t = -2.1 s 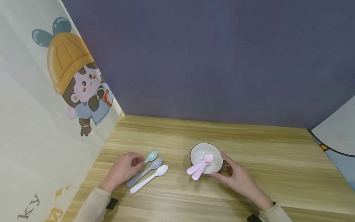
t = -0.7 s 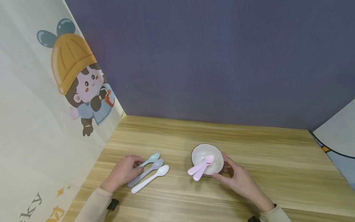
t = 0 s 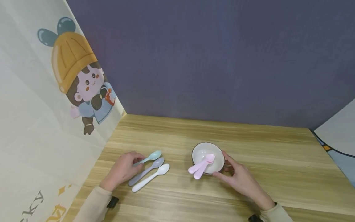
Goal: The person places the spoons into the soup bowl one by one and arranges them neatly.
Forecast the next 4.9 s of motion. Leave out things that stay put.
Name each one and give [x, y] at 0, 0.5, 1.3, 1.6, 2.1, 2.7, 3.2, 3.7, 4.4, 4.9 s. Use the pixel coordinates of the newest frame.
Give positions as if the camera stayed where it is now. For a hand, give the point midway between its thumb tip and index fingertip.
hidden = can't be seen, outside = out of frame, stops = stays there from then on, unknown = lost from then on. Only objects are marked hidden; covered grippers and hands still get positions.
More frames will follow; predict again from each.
mint green plastic spoon: [146, 160] [149, 159] [154, 158] [157, 159] [161, 159] [165, 158] [169, 157] [173, 157] [178, 159] [184, 160]
left hand: [144, 163] [147, 162] [154, 162] [156, 162] [160, 161] [165, 161] [169, 160] [173, 160] [179, 162] [184, 163]

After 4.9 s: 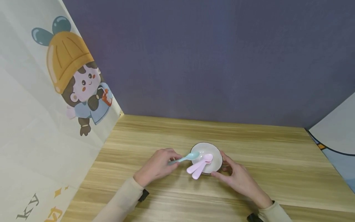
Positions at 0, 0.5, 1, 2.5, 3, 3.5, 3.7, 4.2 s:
mint green plastic spoon: [182, 160] [185, 158] [188, 159] [196, 157] [198, 158] stops
left hand: [182, 163] [185, 162] [188, 162] [197, 159] [199, 160] [200, 162] stops

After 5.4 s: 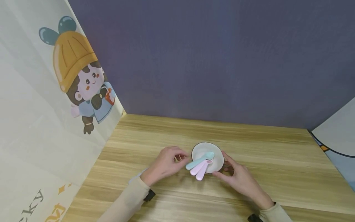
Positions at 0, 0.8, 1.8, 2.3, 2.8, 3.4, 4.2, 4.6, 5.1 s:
lavender plastic spoon: [139, 175] [139, 175] [139, 175] [139, 175] [151, 168] [150, 167] [151, 165] [152, 163] [155, 161]
left hand: [191, 160] [177, 160] [160, 163] [155, 167] [152, 170] [152, 170] [151, 168] [152, 166] [154, 165]

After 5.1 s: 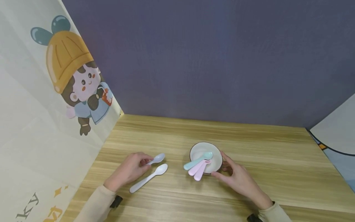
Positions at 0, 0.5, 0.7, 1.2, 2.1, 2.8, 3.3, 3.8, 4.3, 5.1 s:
lavender plastic spoon: [150, 163] [154, 161] [155, 160] [159, 158] [164, 159] [168, 156] [175, 156] [180, 153] [187, 154] [194, 155]
left hand: [152, 165] [156, 162] [157, 162] [161, 160] [166, 160] [172, 158] [178, 156] [184, 154] [191, 155] [198, 157]

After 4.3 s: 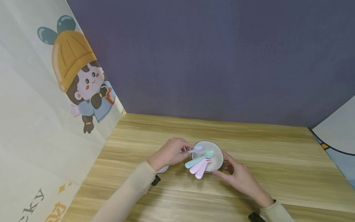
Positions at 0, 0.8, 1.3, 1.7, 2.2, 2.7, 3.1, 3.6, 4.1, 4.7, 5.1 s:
lavender plastic spoon: [189, 152] [196, 153] [199, 152] stops
left hand: [193, 153] [200, 154] [203, 154] [204, 155] [204, 154] [204, 154] [202, 154] [194, 154] [185, 155] [173, 160] [167, 165]

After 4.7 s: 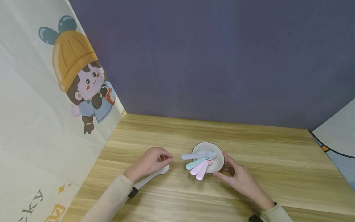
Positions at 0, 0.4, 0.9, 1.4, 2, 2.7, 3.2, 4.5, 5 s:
white plastic spoon: [151, 177] [151, 177] [151, 177] [152, 176] [153, 175] [152, 174] [153, 170] [158, 157] [161, 155]
left hand: [173, 161] [167, 166] [162, 171] [156, 178] [155, 180] [153, 177] [154, 173] [158, 161] [161, 158]

